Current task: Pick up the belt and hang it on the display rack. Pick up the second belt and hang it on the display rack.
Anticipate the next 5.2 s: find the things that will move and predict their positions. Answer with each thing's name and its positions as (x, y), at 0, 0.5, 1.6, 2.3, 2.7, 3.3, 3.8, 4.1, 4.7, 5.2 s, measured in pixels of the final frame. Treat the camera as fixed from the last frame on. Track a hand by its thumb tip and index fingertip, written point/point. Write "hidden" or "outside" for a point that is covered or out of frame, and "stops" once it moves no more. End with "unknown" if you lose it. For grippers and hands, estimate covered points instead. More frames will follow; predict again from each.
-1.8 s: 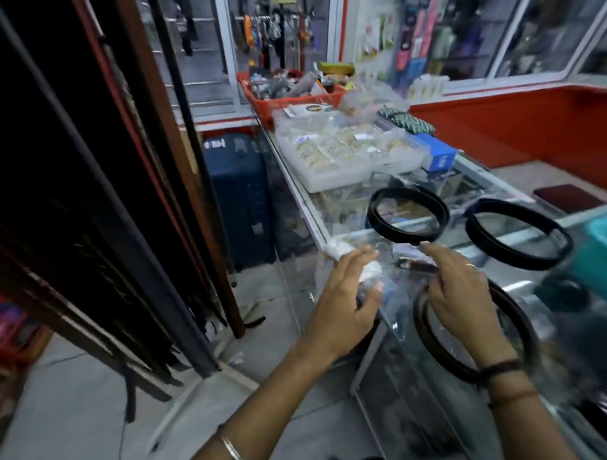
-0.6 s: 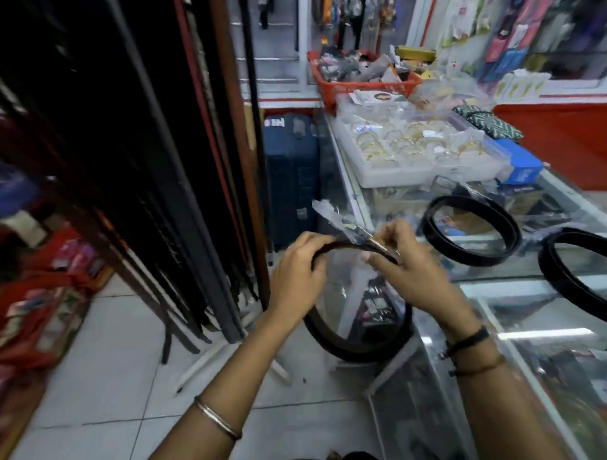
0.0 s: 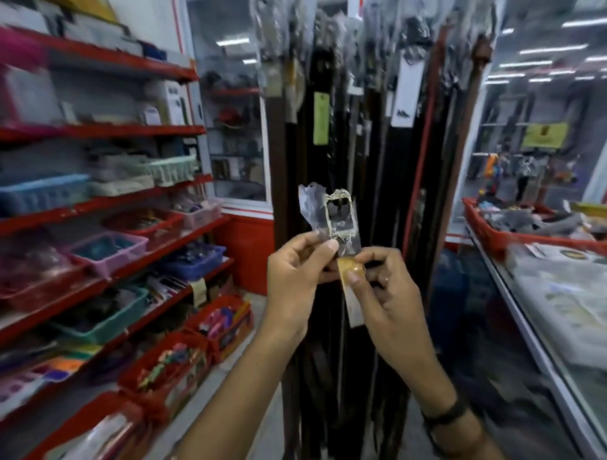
dark brown belt with silver buckle: (345, 318) (220, 178) (206, 139) (271, 110) stops
black belt with yellow buckle sticker: outside outside outside outside outside outside outside outside outside (517, 272)
left hand: (335, 241)/(338, 237) (227, 91)/(204, 39) (202, 11)/(214, 25) (290, 96)/(291, 80) (494, 245)/(501, 242) outside outside outside (537, 313)/(549, 293) (553, 132)/(540, 135)
right hand: (345, 269)/(352, 258) (247, 118)/(256, 81) (218, 23)/(226, 9) (322, 99)/(318, 80) (544, 257)/(536, 245) outside outside outside outside (508, 179)/(582, 151)

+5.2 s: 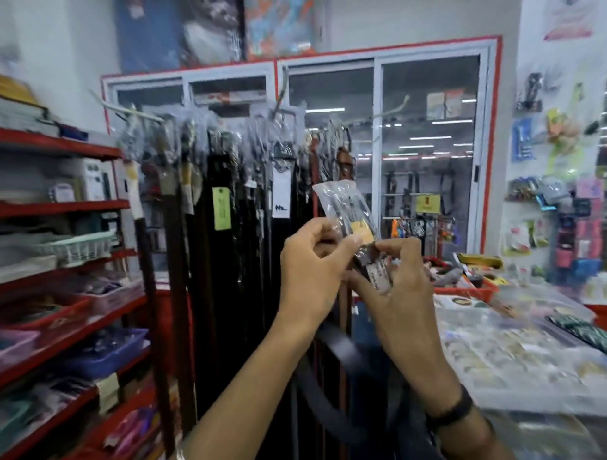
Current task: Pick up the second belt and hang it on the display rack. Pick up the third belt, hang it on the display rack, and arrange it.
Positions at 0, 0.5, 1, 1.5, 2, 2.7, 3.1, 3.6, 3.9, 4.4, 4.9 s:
black belt with yellow buckle sticker: (346, 351) (283, 254) (278, 244) (278, 251) (287, 293) stops
black belt with white tag: outside outside outside outside outside outside outside outside outside (438, 402) (344, 349)
left hand: (362, 233)/(352, 237) (281, 123)/(260, 83) (271, 99)/(268, 68) (268, 132)/(269, 99) (359, 229)/(360, 216) outside outside outside outside (395, 339)/(398, 324) (322, 217)/(330, 205)
right hand: (341, 268)/(379, 248) (288, 157)/(306, 125) (284, 129)/(302, 101) (278, 158)/(291, 130) (392, 223)/(394, 199) outside outside outside outside (431, 340)/(447, 335) (328, 250)/(349, 238)

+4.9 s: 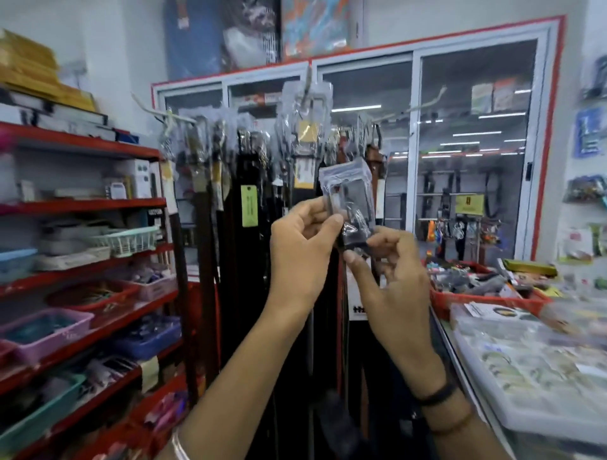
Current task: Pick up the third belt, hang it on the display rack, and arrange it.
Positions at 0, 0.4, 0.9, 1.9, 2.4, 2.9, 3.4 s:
dark brown belt with silver buckle: (182, 275) (182, 275) (182, 275) (182, 275) (182, 275) (152, 251) (157, 270)
black belt with white tag: (358, 351) (329, 265) (328, 245) (310, 256) stops
left hand: (341, 215)/(349, 202) (309, 119)/(304, 85) (308, 88)/(304, 66) (301, 157)/(303, 122) (146, 166)/(145, 134) (187, 180)/(184, 146) (194, 193)/(192, 160)
right hand: (345, 248)/(368, 237) (322, 155)/(344, 119) (319, 121)/(336, 97) (312, 156)/(315, 126) (169, 227)/(163, 194) (205, 227)/(199, 193) (207, 257)/(200, 230)

